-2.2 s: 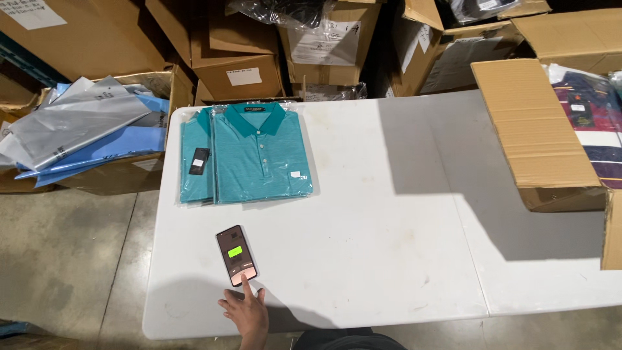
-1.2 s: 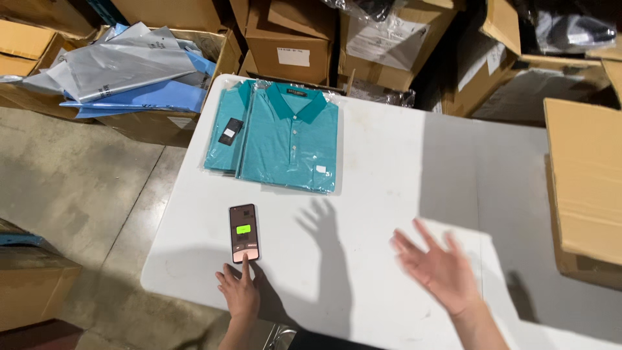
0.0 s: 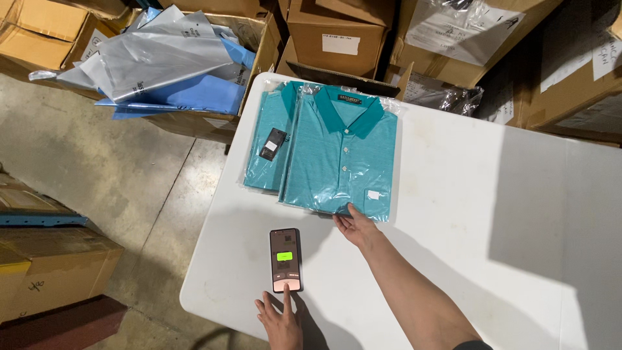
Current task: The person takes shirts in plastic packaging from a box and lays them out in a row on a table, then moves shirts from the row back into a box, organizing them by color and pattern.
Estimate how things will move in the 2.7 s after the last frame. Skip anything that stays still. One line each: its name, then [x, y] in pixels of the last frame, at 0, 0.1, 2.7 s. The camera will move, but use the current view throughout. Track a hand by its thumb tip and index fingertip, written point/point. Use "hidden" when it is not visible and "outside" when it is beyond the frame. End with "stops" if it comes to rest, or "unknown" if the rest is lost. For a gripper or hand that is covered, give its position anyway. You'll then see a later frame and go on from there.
right hand: [348, 202]/[346, 207] [346, 200]/[345, 203] outside

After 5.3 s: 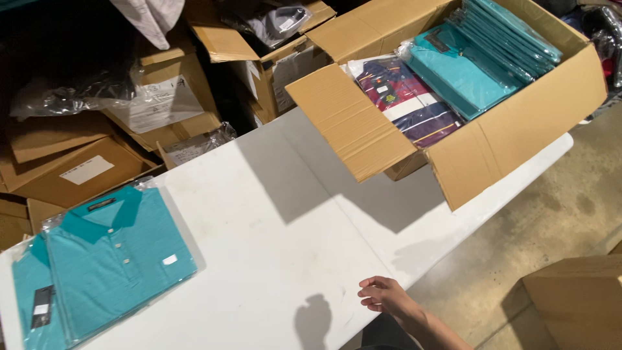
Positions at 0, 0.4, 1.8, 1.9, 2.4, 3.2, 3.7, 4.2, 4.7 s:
bagged teal polo with dark collar and neck tag: [459, 72] [459, 72] [406, 91] [405, 91] [403, 95] [353, 135] [297, 184] [189, 236] [153, 242]
left hand: [286, 324]/[290, 312] [273, 222]/[267, 218] [393, 111]/[363, 116] [394, 113]/[367, 115] [397, 109]/[372, 124] [338, 163]/[312, 148] [280, 225]/[254, 197] [156, 281]/[139, 258] [110, 285]/[91, 271]
right hand: [363, 288]/[361, 287] [417, 173]/[415, 170] [402, 129]/[392, 126] [403, 125]/[395, 119] [389, 136]/[387, 135] [380, 136]/[389, 126] [324, 193]/[319, 172] [228, 243]/[228, 222] [197, 257]/[198, 228]

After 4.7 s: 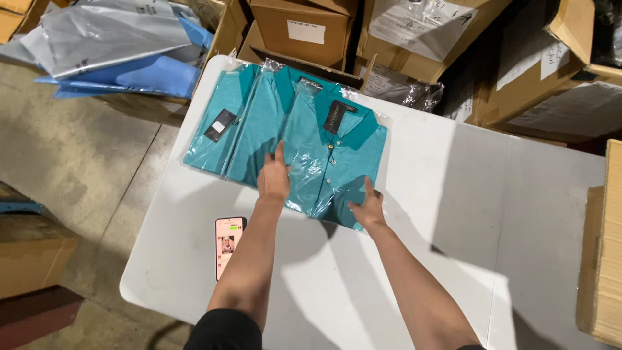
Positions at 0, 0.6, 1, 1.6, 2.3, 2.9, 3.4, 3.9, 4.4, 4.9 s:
bagged teal polo with dark collar and neck tag: [332, 157] [326, 150] [308, 141] stops
bagged teal polo with light collar: outside outside outside outside outside outside [467, 237] [371, 168] [355, 167] [355, 156]
left hand: [286, 164]/[285, 142] [327, 200]/[330, 177] [421, 242]/[434, 238] outside outside [621, 339]/[617, 299] [430, 277]/[431, 242] [328, 192]/[328, 171] [319, 206]/[310, 168] [309, 213]/[321, 166]
right hand: [350, 203]/[369, 178] [335, 223]/[345, 198] [471, 258]/[467, 245] outside outside outside [492, 296]/[512, 277] [394, 228]/[413, 217] [367, 232]/[391, 204] [356, 228]/[364, 195]

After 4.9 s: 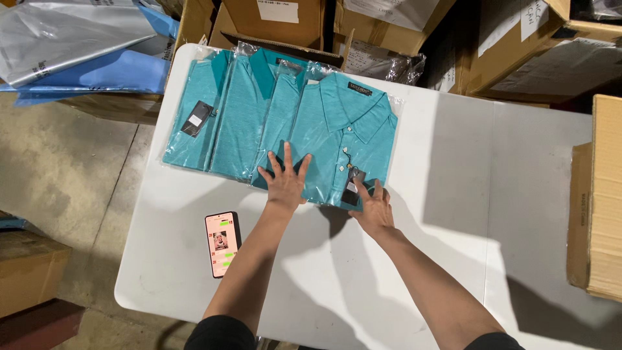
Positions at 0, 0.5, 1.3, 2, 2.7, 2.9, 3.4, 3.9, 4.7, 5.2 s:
bagged teal polo with light collar: [344, 141] [341, 139] [322, 134] stops
bagged teal polo with dark collar and low hang tag: outside outside outside outside outside outside outside outside outside [458, 219]
left hand: [302, 204]/[310, 155] [299, 194]/[307, 159] [613, 300]/outside outside outside outside outside outside outside [401, 230]/[395, 207]
right hand: [351, 214]/[357, 179] [350, 211]/[351, 177] outside outside outside outside outside outside outside [494, 269]/[518, 238]

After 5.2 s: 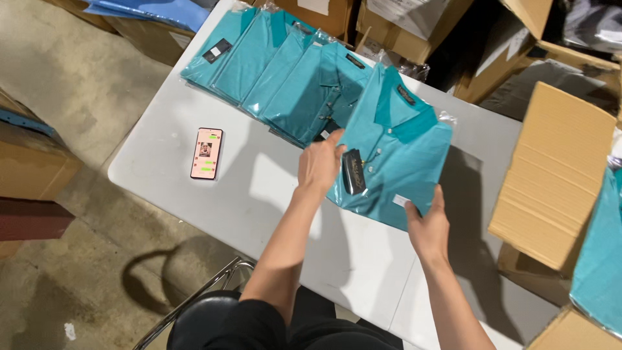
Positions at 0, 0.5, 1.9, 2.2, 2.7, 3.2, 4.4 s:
bagged teal polo with dark collar and low hang tag: [391, 151] [352, 108] [327, 104] stops
bagged teal polo with dark collar and neck tag: [603, 248] [603, 248] [603, 248] [587, 241] [590, 258] [579, 224] [367, 131]
left hand: [343, 148]/[344, 133] [316, 102]/[319, 91] [513, 254]/[512, 227] [599, 295]/[574, 256] [589, 289]/[601, 276] [512, 272]/[534, 244] [326, 132]/[320, 113]
right hand: [412, 203]/[441, 186] [363, 161]/[382, 149] outside outside outside outside [367, 177]/[392, 160]

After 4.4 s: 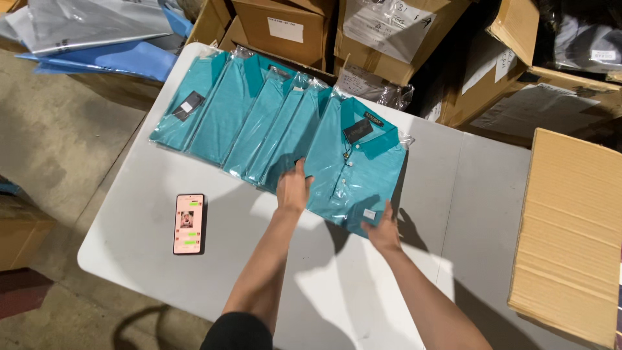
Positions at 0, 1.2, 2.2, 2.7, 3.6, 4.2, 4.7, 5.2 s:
bagged teal polo with dark collar and neck tag: [356, 165] [342, 151] stops
bagged teal polo with dark collar and neck tag: outside outside outside outside outside outside [521, 274] [391, 199]
left hand: [314, 180]/[306, 160] outside/[487, 286] outside outside outside outside [435, 317]/[462, 273] [342, 214]/[347, 190]
right hand: [363, 221]/[387, 199] [479, 280]/[445, 253] outside outside outside outside [558, 341]/[574, 325] [428, 241]/[440, 228]

